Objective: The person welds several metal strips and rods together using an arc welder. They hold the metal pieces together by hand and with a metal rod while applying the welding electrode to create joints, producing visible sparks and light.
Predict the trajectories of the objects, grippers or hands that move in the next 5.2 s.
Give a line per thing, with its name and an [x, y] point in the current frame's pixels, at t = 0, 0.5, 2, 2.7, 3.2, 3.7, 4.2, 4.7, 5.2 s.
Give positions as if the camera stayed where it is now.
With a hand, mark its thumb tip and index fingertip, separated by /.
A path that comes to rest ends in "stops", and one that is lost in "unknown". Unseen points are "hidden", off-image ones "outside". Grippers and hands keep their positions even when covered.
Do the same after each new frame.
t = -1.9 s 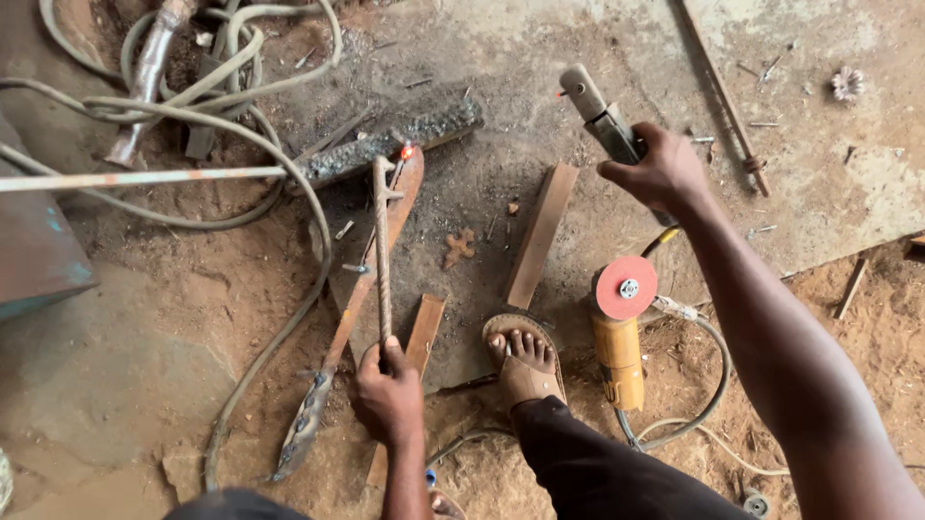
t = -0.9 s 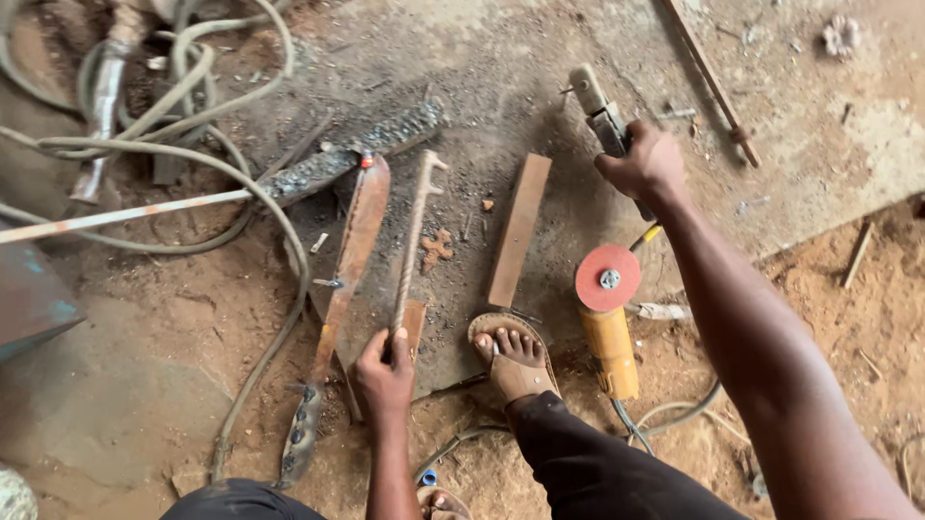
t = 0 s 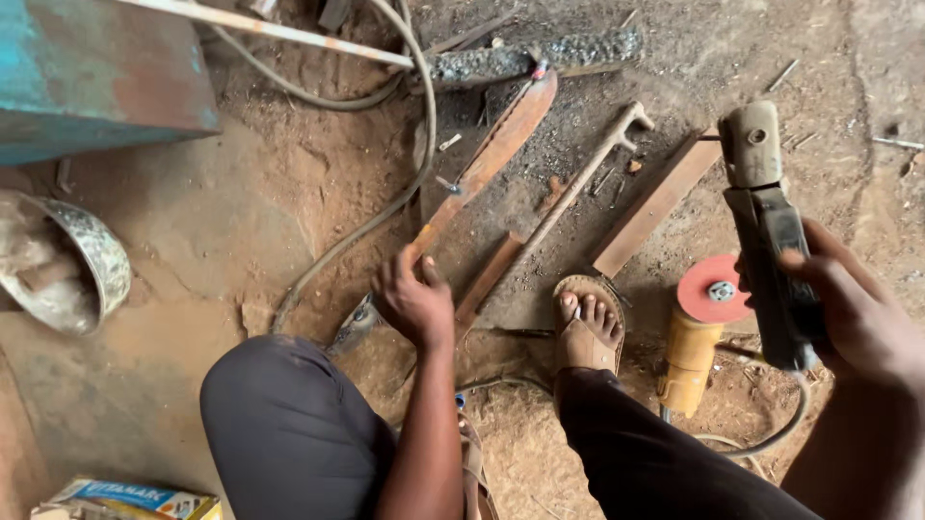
welding electrode holder: [766, 231] [607, 219] [831, 341] [627, 257] [604, 283] [597, 280] [612, 274] [619, 263] [619, 259]
rebar rod with prongs: [567, 199] [567, 199] [455, 131] [482, 51] [517, 28] [513, 9] outside [505, 45] [503, 71]
rusty machete: [448, 209] [431, 218] [491, 118] stops
left hand: [429, 262]/[417, 251] [411, 258]/[399, 250] [440, 209]/[441, 222] [479, 114]/[476, 116] [500, 77]/[506, 92] [509, 40]/[519, 55] outside/[496, 10] [489, 114]/[481, 117] [484, 135]/[476, 136]
right hand: [789, 248]/[753, 232] [592, 262]/[623, 203] [790, 515]/[863, 338] [585, 317]/[649, 288] [548, 335]/[634, 299] [542, 331]/[628, 294] [556, 324]/[632, 294] [561, 308]/[638, 288] [559, 300]/[644, 289]

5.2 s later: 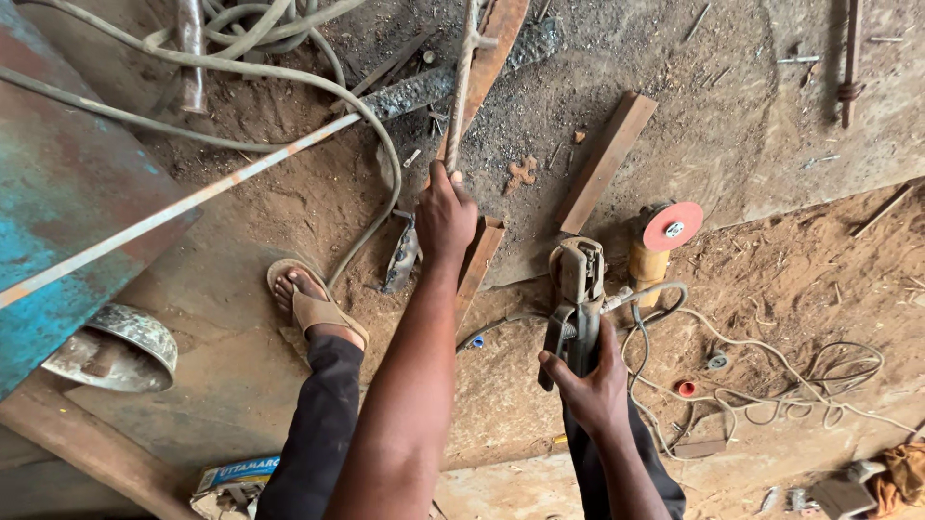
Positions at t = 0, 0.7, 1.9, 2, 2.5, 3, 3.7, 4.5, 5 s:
welding electrode holder: [578, 306] [546, 90] [559, 107] [567, 98] [549, 84] [549, 65] [562, 117] [513, 92] [538, 79]
rebar rod with prongs: [460, 104] [467, 124] [476, 138] [477, 136] [464, 136] [475, 113] [464, 123] [429, 135] [434, 137]
left hand: [455, 174]/[447, 170] [461, 186]/[460, 181] [471, 182]/[449, 162] [477, 184]/[462, 174] [479, 171]/[455, 159] [479, 167]/[454, 153] [473, 170]/[471, 181] [428, 178]/[429, 185] [436, 176]/[423, 167]
right hand: [544, 358]/[595, 317] [530, 119]/[563, 84] [547, 128]/[545, 97] [547, 115]/[562, 95] [567, 116]/[559, 117] [541, 55]/[550, 59] [556, 155]/[563, 130] [500, 131]/[532, 66] [529, 122]/[564, 52]

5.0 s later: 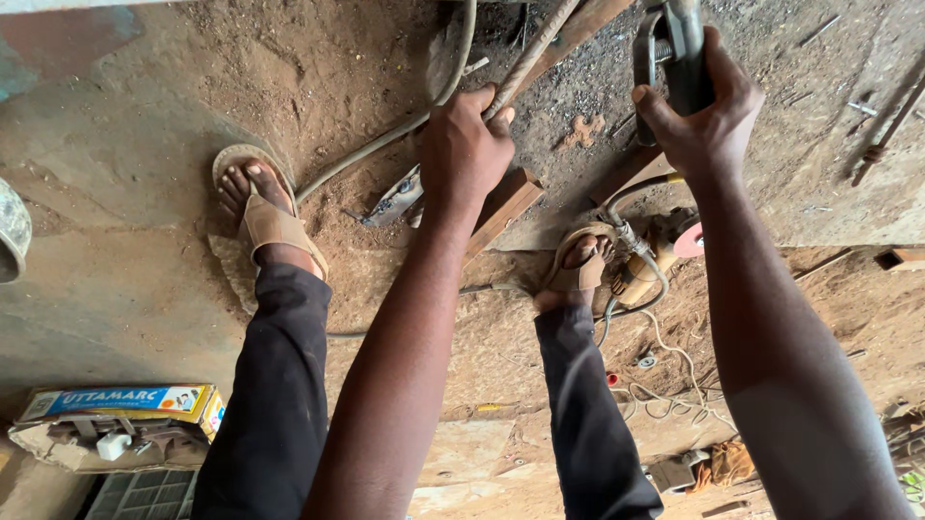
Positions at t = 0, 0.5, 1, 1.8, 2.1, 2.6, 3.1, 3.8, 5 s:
welding electrode holder: [676, 51] [675, 50] [679, 53] [680, 54] [675, 55] [680, 48] [689, 52] [699, 88] [786, 213]
rebar rod with prongs: [526, 61] [524, 61] [525, 68] [531, 66] [527, 67] [528, 65] [526, 69] [525, 72] outside
left hand: [506, 112]/[488, 93] [501, 114]/[486, 91] [509, 114]/[491, 118] [515, 111]/[488, 93] [506, 119]/[485, 105] [504, 123]/[495, 120] [501, 122]/[491, 102] [508, 125]/[498, 134] outside
right hand: [647, 98]/[713, 35] [648, 90]/[707, 27] [646, 93]/[689, 36] [641, 100]/[714, 25] [642, 95]/[708, 24] [647, 101]/[728, 12] [646, 97]/[711, 24] [705, 81]/[697, 33] [764, 220]/[739, 228]

